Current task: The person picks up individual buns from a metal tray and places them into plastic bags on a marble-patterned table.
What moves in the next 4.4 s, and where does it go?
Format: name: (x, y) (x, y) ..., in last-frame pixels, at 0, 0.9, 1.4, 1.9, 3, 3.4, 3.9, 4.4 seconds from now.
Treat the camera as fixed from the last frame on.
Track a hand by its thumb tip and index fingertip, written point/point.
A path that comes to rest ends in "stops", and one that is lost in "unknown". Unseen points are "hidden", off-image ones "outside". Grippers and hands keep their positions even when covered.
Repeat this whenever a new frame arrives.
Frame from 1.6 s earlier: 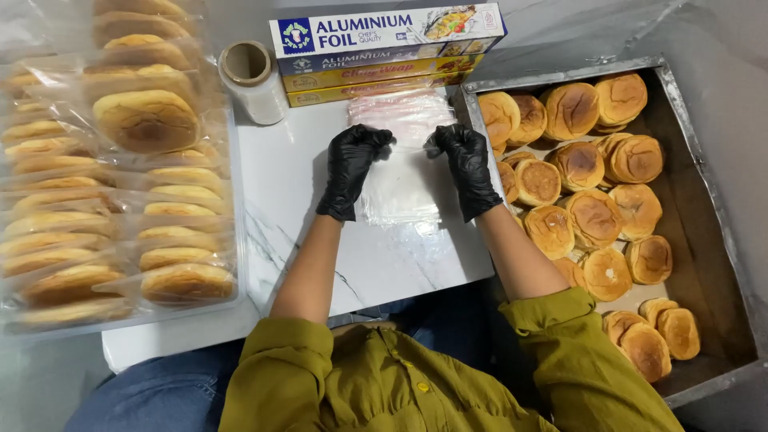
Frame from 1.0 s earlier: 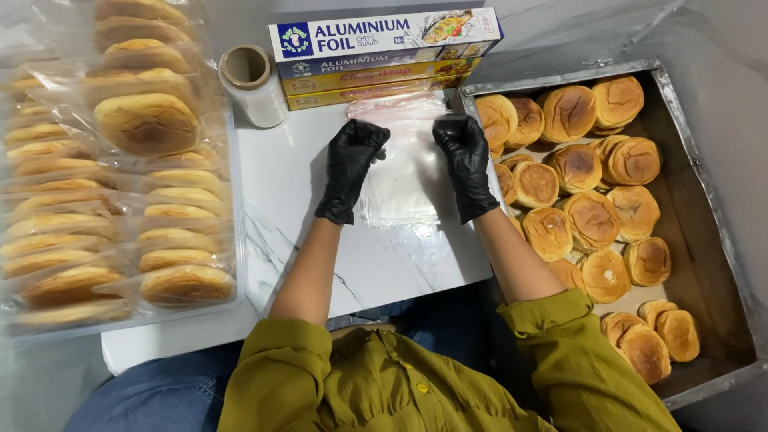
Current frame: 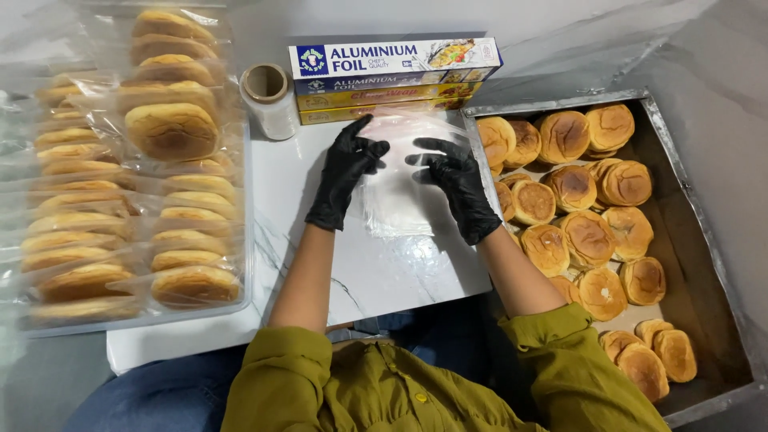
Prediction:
clear plastic zip bag: (404, 186) (410, 188) (410, 193) (409, 199) (407, 192) (404, 202) (406, 205) (415, 204)
left hand: (388, 143)/(369, 120) (397, 153)/(393, 145) (395, 156)/(391, 159) (384, 157)/(383, 164) (389, 151)/(385, 123) (387, 156)/(393, 155) (370, 159)/(363, 166) (390, 171)/(393, 170)
right hand: (424, 158)/(426, 139) (434, 152)/(440, 148) (441, 145)/(445, 147) (444, 158)/(445, 156) (447, 144)/(445, 152) (439, 153)/(435, 164) (438, 150)/(433, 155) (448, 151)/(445, 149)

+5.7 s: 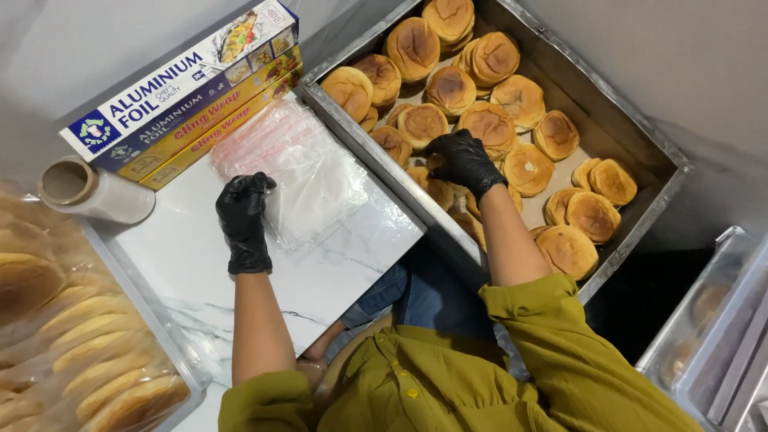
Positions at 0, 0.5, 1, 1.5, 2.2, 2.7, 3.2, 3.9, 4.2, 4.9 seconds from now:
golden round bun: (446, 166) (452, 161) (458, 145) (458, 127) (443, 138) (428, 114) (421, 115) stops
wrinkled golden bun: (488, 125) (488, 125) (488, 125) (488, 125) (488, 125) (488, 125) (488, 125) (537, 87) (491, 117) (486, 131)
right hand: (428, 173)/(423, 156) (443, 153)/(445, 136) (464, 150)/(466, 132) (463, 116)/(468, 103) (452, 145)/(451, 121) (423, 132)/(447, 94) (535, 98)/(546, 91) (524, 93)/(553, 86) (490, 117)/(505, 105) (507, 119)/(514, 109)

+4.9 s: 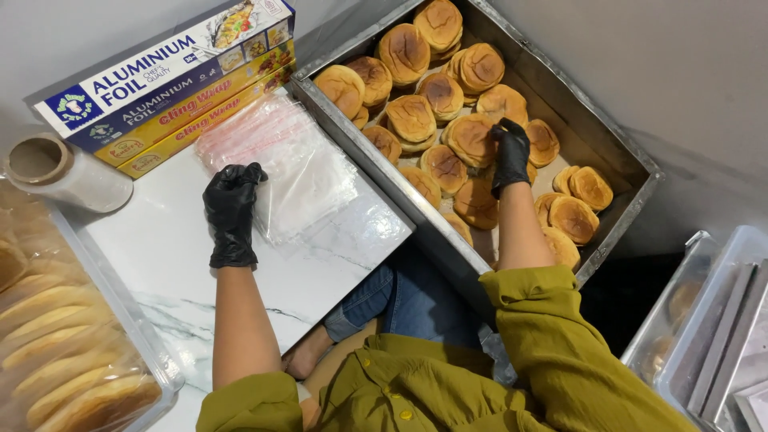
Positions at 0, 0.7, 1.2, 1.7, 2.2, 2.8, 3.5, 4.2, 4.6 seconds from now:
clear plastic zip bag: (314, 194) (315, 192) (310, 190) (315, 191) (317, 193) (313, 205) (315, 203) (305, 221) (294, 231)
browned round bun: (481, 66) (481, 66) (479, 59) (490, 55) (496, 43) (314, 116) (374, 64) (284, 152) (283, 192)
left hand: (260, 163)/(258, 170) (254, 163)/(253, 171) (248, 160)/(253, 167) (248, 160)/(259, 171) (255, 180)/(259, 182) (259, 183)/(249, 187) (260, 180)/(253, 178) (259, 183)/(257, 170) (295, 199)/(256, 170)
right hand: (493, 126)/(500, 118) (495, 88)/(501, 81) (478, 66)/(511, 53) (487, 65)/(499, 55) (480, 63)/(501, 39) (325, 99)/(324, 79) (391, 66)/(383, 65) (300, 160)/(302, 123) (303, 193)/(296, 161)

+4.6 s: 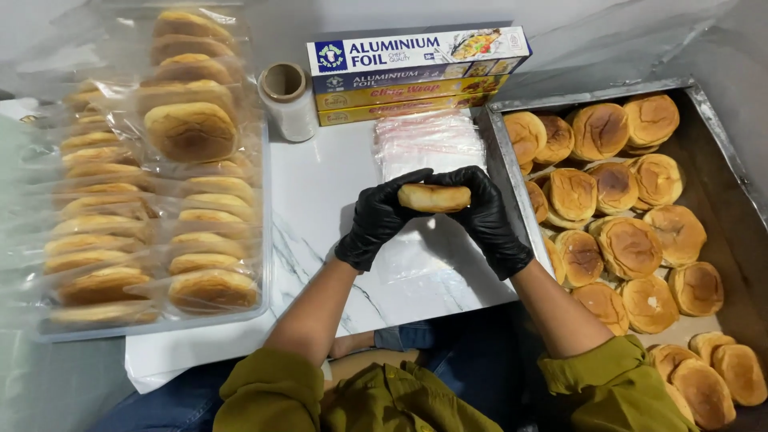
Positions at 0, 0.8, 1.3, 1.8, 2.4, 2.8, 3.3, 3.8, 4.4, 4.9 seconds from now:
clear plastic zip bag: (420, 234) (426, 235) (425, 250) (425, 248) (423, 252) (424, 253) (418, 254) (425, 251) (429, 248) (431, 237)
browned round bun: (433, 197) (474, 165) (452, 170) (442, 171) (448, 175) (445, 185) (431, 193) (446, 167) (435, 179) (439, 187)
left hand: (436, 208)/(421, 167) (412, 186)/(406, 186) (414, 196)/(414, 202) (412, 190)/(412, 197) (418, 197)/(416, 206) (434, 206)/(417, 210) (419, 191)/(411, 185) (424, 196)/(418, 200) (412, 185)/(409, 192) (417, 185)/(411, 181)
right hand: (439, 205)/(449, 175) (484, 158)/(485, 141) (470, 167)/(475, 142) (469, 171)/(462, 145) (450, 190)/(461, 146) (457, 175)/(458, 150) (433, 202)/(441, 163) (453, 184)/(467, 143) (432, 212)/(454, 149) (442, 187)/(457, 143)

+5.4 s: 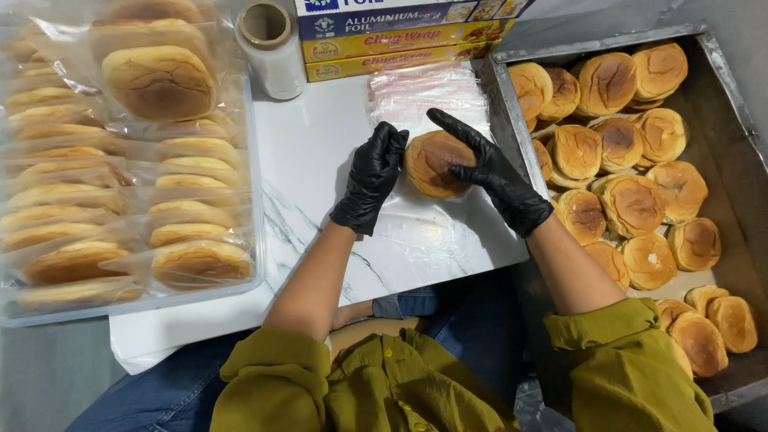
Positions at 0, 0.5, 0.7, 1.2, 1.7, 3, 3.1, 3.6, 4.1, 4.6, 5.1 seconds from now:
clear plastic zip bag: (430, 196) (425, 195) (426, 194) (430, 193) (435, 192) (428, 161) (430, 156) (431, 142) (431, 147) (438, 126) (436, 139)
browned round bun: (439, 164) (430, 180) (429, 180) (435, 170) (439, 174) (423, 155) (425, 153) (427, 150) (429, 162) (442, 150) (440, 163)
left hand: (406, 134)/(401, 142) (405, 134)/(400, 143) (403, 134)/(397, 143) (410, 128)/(395, 124) (430, 180)/(424, 150) (422, 158)/(412, 112) (423, 151)/(412, 106) (399, 133)/(402, 124) (410, 118)/(427, 111) (401, 136)/(396, 129) (408, 127)/(402, 105)
right hand: (434, 171)/(442, 112) (431, 176)/(427, 142) (433, 176)/(436, 139) (435, 157)/(443, 128) (449, 134)/(456, 128) (461, 128)/(470, 119) (462, 128)/(470, 122) (477, 122)/(486, 119) (455, 129)/(446, 112) (480, 113)/(471, 106) (470, 116)/(461, 120)

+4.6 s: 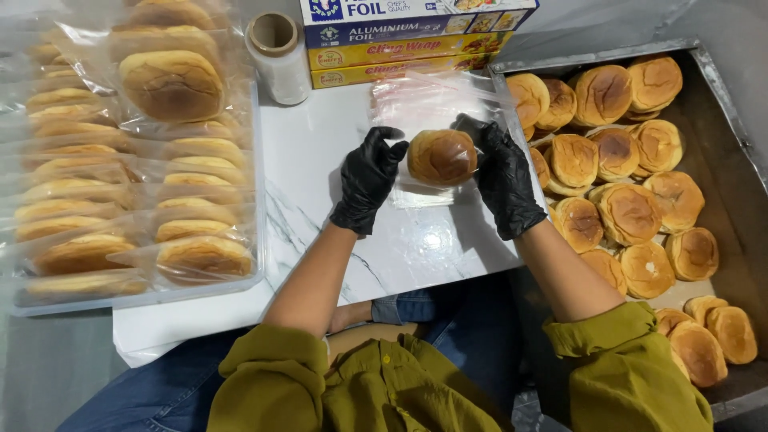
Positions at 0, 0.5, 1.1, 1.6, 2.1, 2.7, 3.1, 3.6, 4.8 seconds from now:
clear plastic zip bag: (438, 134) (436, 147) (432, 156) (437, 155) (437, 158) (434, 150) (427, 138) (425, 137) (429, 151)
browned round bun: (442, 157) (439, 169) (433, 171) (438, 169) (436, 172) (433, 163) (426, 156) (425, 158) (429, 165)
left hand: (403, 143)/(398, 136) (410, 135)/(404, 114) (415, 139)/(419, 122) (396, 126)/(418, 108) (438, 181)/(435, 146) (436, 172)/(429, 138) (431, 164)/(422, 129) (426, 167)/(419, 130) (407, 139)/(410, 130)
right hand: (478, 122)/(470, 116) (468, 124)/(459, 128) (465, 139)/(464, 143) (456, 133)/(455, 131) (494, 124)/(485, 125) (473, 132)/(480, 136) (460, 138)/(464, 141) (473, 130)/(463, 125) (457, 129)/(460, 136)

